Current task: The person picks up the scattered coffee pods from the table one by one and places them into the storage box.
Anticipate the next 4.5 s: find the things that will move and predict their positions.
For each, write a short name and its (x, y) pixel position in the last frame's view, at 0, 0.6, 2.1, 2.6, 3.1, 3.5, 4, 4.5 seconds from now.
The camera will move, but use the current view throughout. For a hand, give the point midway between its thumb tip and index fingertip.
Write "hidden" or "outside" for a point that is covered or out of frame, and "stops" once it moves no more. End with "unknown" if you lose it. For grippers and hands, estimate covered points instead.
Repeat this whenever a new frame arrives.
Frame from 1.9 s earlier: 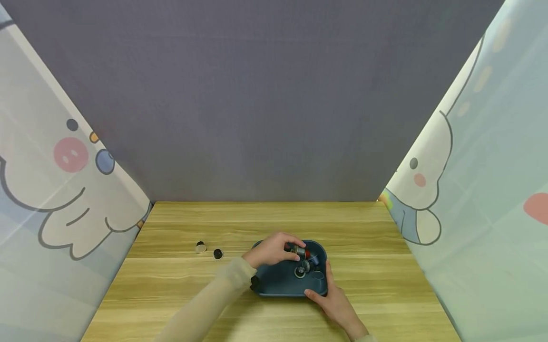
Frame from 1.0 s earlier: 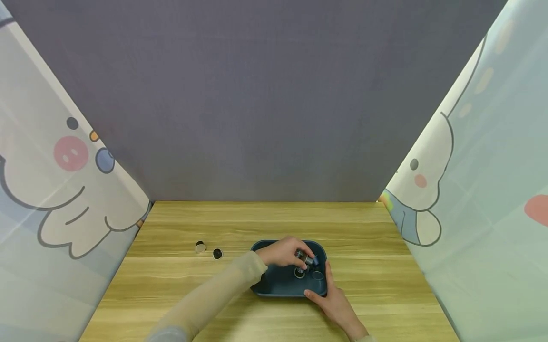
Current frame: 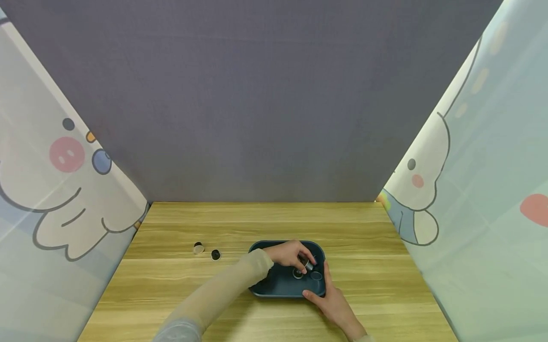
left hand: (311, 275) (312, 275) (304, 255) (292, 246) (274, 241) (258, 240) (237, 244) (219, 246)

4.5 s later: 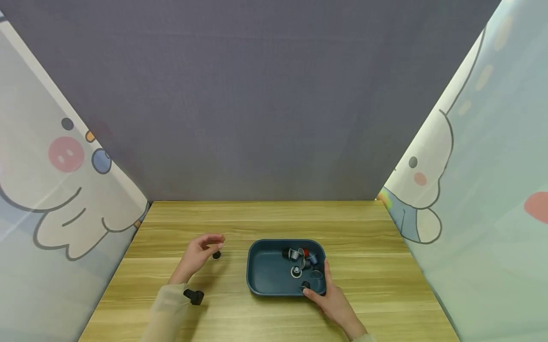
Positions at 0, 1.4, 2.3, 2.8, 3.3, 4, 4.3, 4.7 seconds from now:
black coffee pod: (217, 255) (218, 255) (218, 256) (218, 255) (217, 252) (219, 245) (222, 243) (234, 243)
left hand: (219, 245) (216, 260) (215, 262) (215, 261) (215, 256) (216, 248) (219, 247) (233, 247)

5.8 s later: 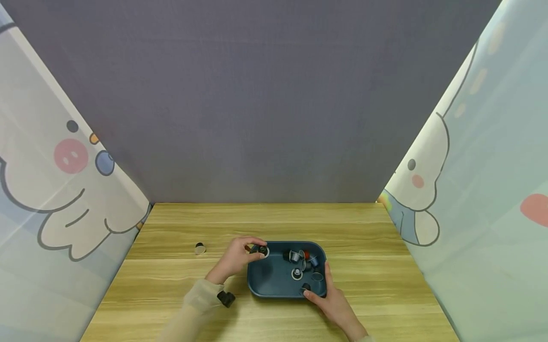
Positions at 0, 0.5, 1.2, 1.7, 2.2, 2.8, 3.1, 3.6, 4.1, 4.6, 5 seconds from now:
black coffee pod: (264, 251) (276, 251) (291, 250) (301, 251) (309, 255) (313, 263) (315, 265) (316, 267) (317, 268) (312, 271) (312, 271)
left hand: (265, 256) (278, 255) (293, 255) (304, 256) (311, 261) (317, 270) (319, 273) (321, 275) (322, 275) (321, 271) (319, 266)

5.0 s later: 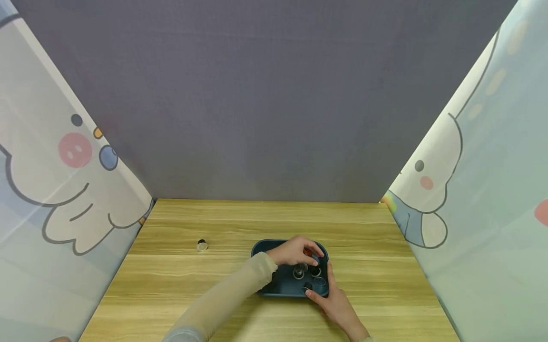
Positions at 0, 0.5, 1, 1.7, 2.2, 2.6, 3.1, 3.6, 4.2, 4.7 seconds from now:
left hand: (322, 266) (318, 258) (296, 247) (252, 233) (223, 231) (205, 232) (196, 240) (197, 243) stops

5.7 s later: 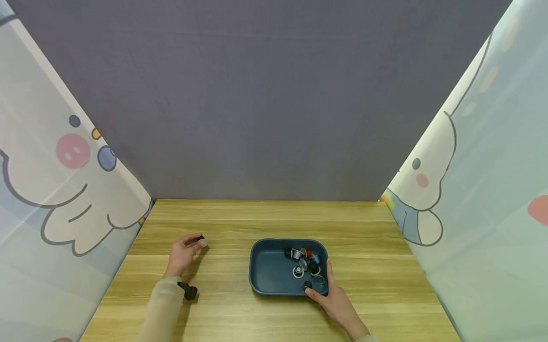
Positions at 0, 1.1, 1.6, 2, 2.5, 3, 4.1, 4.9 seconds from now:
black coffee pod with silver lid: (202, 241) (211, 233) (217, 232) (225, 232) (234, 233) (246, 233) (280, 243) (301, 251)
left hand: (197, 242) (208, 235) (215, 234) (224, 234) (234, 234) (248, 237) (285, 246) (305, 254)

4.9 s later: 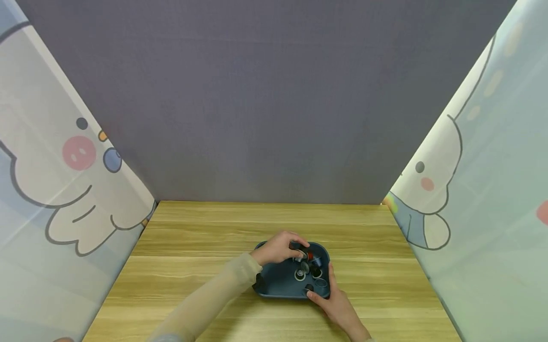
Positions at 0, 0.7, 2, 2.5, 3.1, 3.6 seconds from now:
black coffee pod with silver lid: (302, 253) (309, 264) (309, 269) (310, 270) stops
left hand: (307, 256) (315, 269) (314, 275) (314, 273) (314, 266) (316, 257)

